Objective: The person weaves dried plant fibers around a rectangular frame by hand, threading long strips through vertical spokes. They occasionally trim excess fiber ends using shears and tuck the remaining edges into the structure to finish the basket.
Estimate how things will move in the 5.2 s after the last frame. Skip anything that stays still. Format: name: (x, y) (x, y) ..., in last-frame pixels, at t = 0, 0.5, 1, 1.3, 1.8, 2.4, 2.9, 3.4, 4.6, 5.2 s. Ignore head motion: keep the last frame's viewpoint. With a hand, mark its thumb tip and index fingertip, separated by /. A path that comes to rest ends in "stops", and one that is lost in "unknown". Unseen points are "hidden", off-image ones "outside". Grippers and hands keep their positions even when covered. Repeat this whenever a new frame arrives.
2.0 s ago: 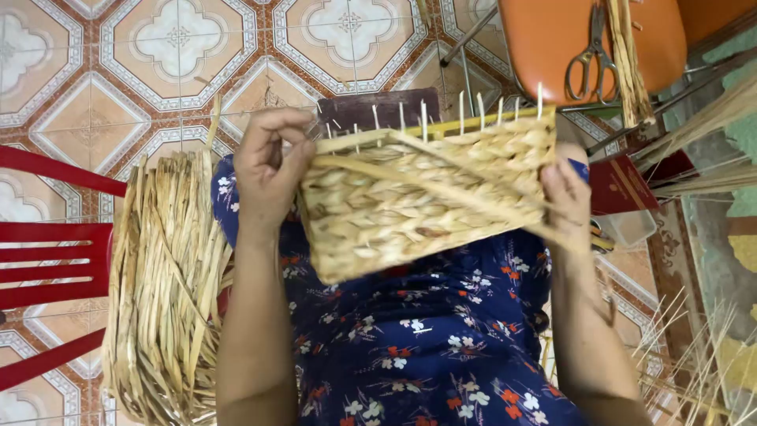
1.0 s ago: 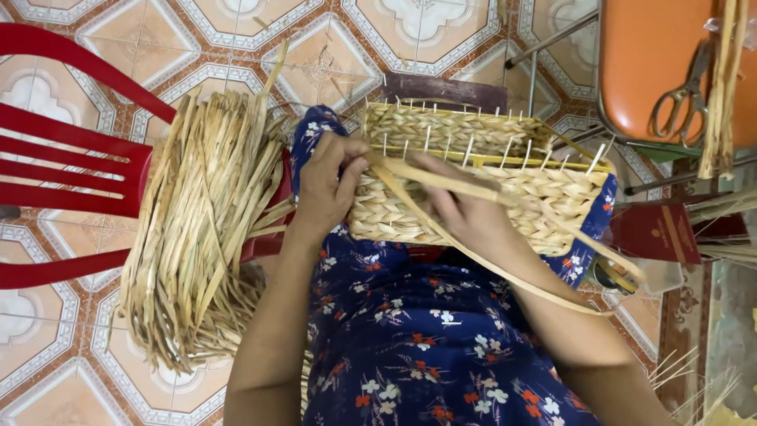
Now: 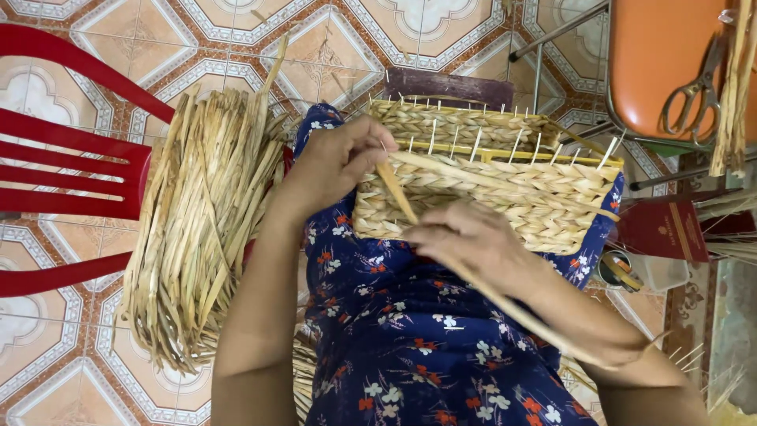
left hand: (384, 156)/(390, 145) (393, 149)/(395, 145) (390, 152)/(400, 135) (379, 139)/(382, 134) (396, 159)/(398, 155) (405, 145)/(401, 138) (384, 129)/(387, 109) (436, 157)/(431, 148) (437, 149)/(442, 146) (444, 152)/(442, 147)
right hand: (420, 252)/(410, 240) (407, 157)/(404, 160) (462, 170)/(470, 163) (402, 189)/(413, 170) (404, 145)/(410, 140) (420, 185)/(418, 161) (475, 178)/(489, 173) (489, 163)/(493, 156) (484, 204)/(503, 182) (455, 161)/(452, 149)

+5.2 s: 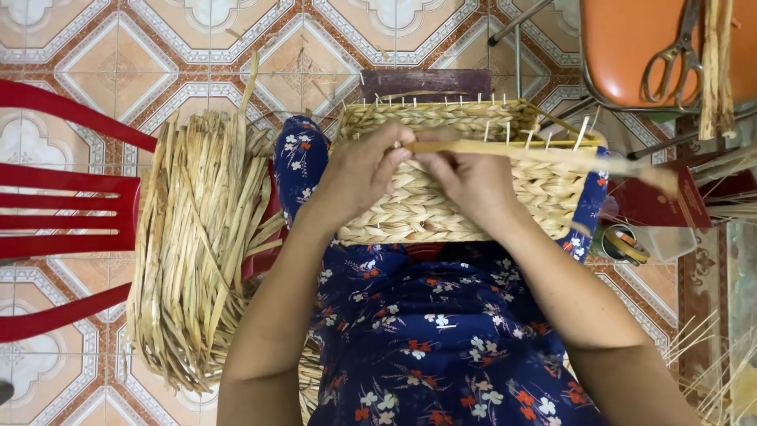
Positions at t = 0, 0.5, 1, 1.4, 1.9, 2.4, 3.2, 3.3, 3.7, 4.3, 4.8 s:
rectangular woven basket: (464, 175) (448, 174) (447, 165) (451, 167) (452, 169) (459, 170) stops
long dried fiber strip: hidden hidden hidden hidden (207, 234) (462, 203) (522, 206) (530, 207) (561, 208) (560, 210) (472, 151)
left hand: (407, 150)/(405, 145) (425, 154)/(430, 154) (248, 167)/(252, 159) (224, 232)/(219, 230) (193, 210)/(197, 208) (379, 215)/(381, 208) (413, 154)/(411, 132) (425, 155)/(419, 135) (411, 166)/(410, 161) (415, 150)/(406, 144) (444, 159)/(436, 151)
right hand: (421, 157)/(416, 145) (466, 167)/(477, 157) (527, 185)/(530, 190) (539, 178)/(536, 183) (544, 181)/(541, 185) (552, 229)/(568, 177) unknown

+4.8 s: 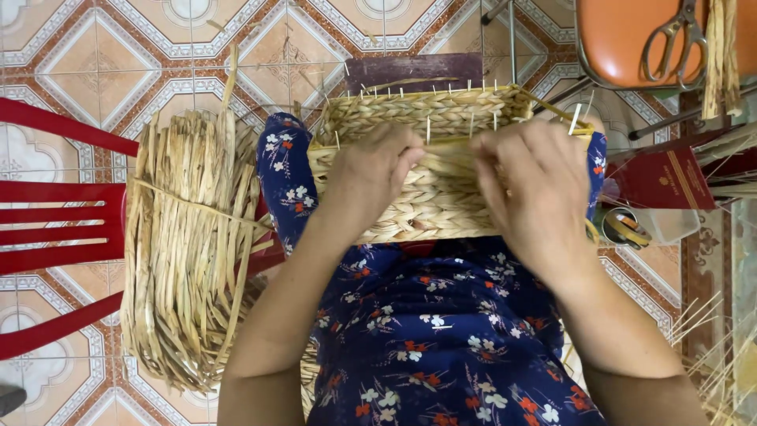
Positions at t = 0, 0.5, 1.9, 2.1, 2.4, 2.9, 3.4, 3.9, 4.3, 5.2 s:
long dried fiber strip: (455, 151) (459, 144) (621, 124) (635, 265) (587, 223) (572, 202) (560, 207) (508, 178) (507, 171) (460, 173)
left hand: (428, 160)/(420, 152) (420, 147)/(414, 145) (440, 169)/(434, 160) (435, 180)/(438, 170) (426, 187)/(435, 174) (428, 184)/(429, 170) (427, 181)/(427, 169) (432, 181)/(433, 170) (430, 176)/(431, 168) (426, 183)/(424, 173)
right hand: (472, 170)/(477, 161) (430, 166)/(438, 163) unknown

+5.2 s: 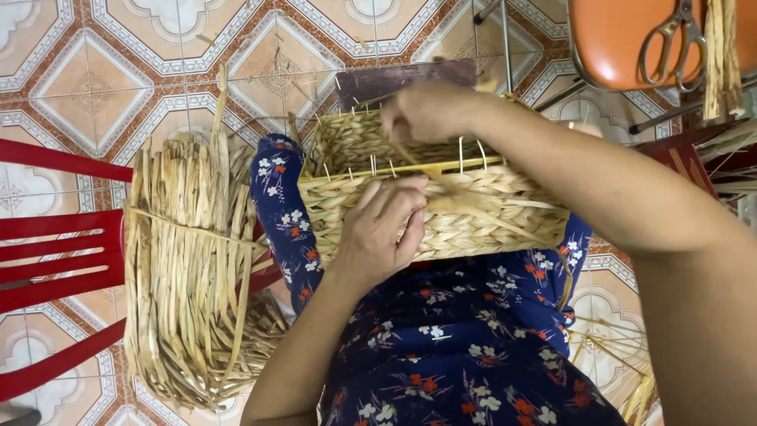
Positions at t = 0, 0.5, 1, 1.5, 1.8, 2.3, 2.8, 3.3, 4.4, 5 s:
rectangular woven basket: (428, 192) (431, 201) (433, 206) (444, 200) (448, 203) (450, 201) (451, 209) (451, 205) (442, 205) (423, 207)
long dried fiber strip: (455, 195) (438, 184) (431, 162) (480, 125) (485, 128) (501, 119) (509, 132) (505, 142) (371, 164) (666, 183)
left hand: (421, 211)/(418, 203) (433, 206)/(416, 191) (425, 208)/(414, 187) (400, 182)/(395, 149) (425, 176)/(435, 159) (459, 169)/(455, 132) (518, 200)/(514, 185) (489, 198)/(488, 188) (292, 187)/(319, 159) (649, 280)/(664, 281)
right hand: (405, 141)/(400, 149) (424, 152)/(395, 158) (441, 139)/(443, 130) (479, 163)/(467, 161) (495, 163)/(478, 160) (494, 162)/(484, 169) (496, 157)/(474, 155) (540, 80)/(528, 74) (567, 125)/(562, 121) (519, 179)/(526, 134)

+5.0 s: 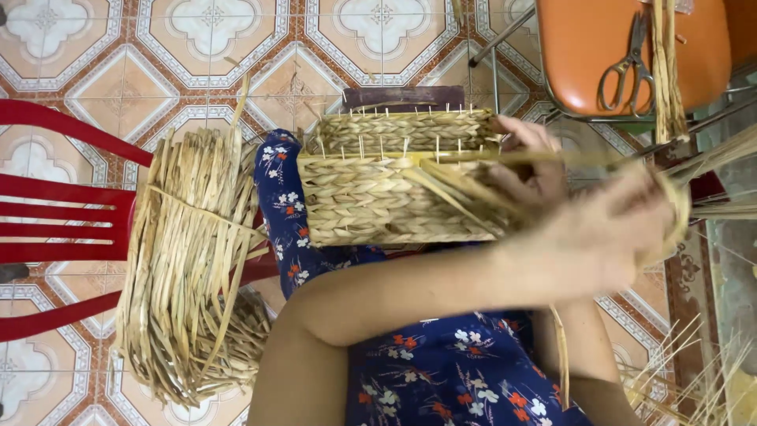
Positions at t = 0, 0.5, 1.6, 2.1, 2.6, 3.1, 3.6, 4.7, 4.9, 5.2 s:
rectangular woven basket: (408, 180) (418, 180) stops
long dried fiber strip: (615, 166) (622, 305) (500, 179) (511, 218) (518, 194) (475, 163) (482, 191) (525, 159) (520, 164) (498, 165)
left hand: (601, 251)/(614, 253) (476, 205)/(485, 191) (427, 178)/(429, 162) (429, 167)/(426, 160) (435, 159)/(432, 157) (439, 164)/(449, 161) (436, 161)/(448, 159) (449, 167)/(446, 159) (445, 163)/(444, 164) (457, 165)/(454, 167)
right hand: (495, 167)/(503, 127) (752, 203)/(719, 205) (512, 213)/(502, 181) (466, 157)/(452, 140) (439, 187)/(441, 177) (483, 162)/(496, 143) (513, 176)/(519, 168) (477, 187)/(475, 172) (471, 172)/(470, 163) (500, 188)/(513, 152)

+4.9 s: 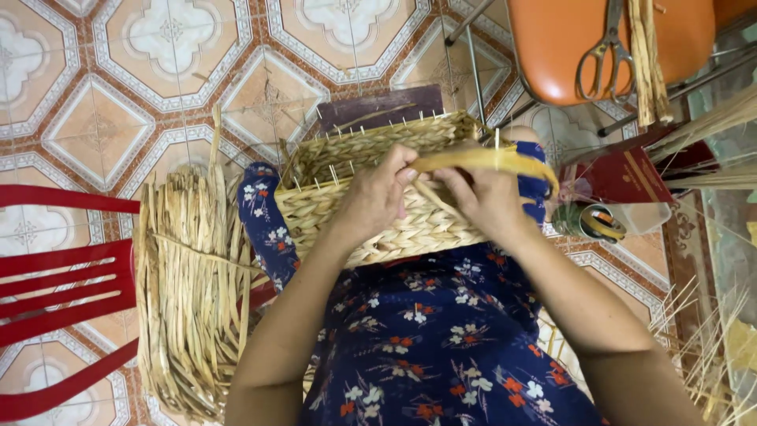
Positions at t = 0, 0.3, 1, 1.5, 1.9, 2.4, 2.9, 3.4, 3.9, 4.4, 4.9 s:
rectangular woven basket: (396, 193) (391, 190) (393, 191) (396, 188) (394, 188) (400, 184) (402, 181) (407, 183) stops
long dried fiber strip: (491, 160) (467, 165) (475, 170) (473, 177) (497, 245) (478, 191) (486, 184) (497, 174) (524, 128) (511, 165) (537, 160)
left hand: (414, 168)/(414, 169) (427, 169)/(424, 170) (431, 177)/(429, 157) (454, 181)/(453, 177) (438, 172)/(435, 167) (450, 173)/(459, 167) (440, 164)/(445, 151) (479, 176)/(474, 172) (467, 157)/(463, 159) (475, 167)/(489, 160) (481, 159)/(476, 159)
right hand: (441, 175)/(439, 166) (470, 191)/(478, 153) (490, 186)/(509, 170) (487, 185)/(482, 173) (461, 177)/(460, 163) (492, 189)/(502, 159) (507, 175)/(518, 163) (518, 179)/(529, 176) (482, 172)/(482, 167) (524, 177)/(535, 167) (503, 204)/(518, 188)

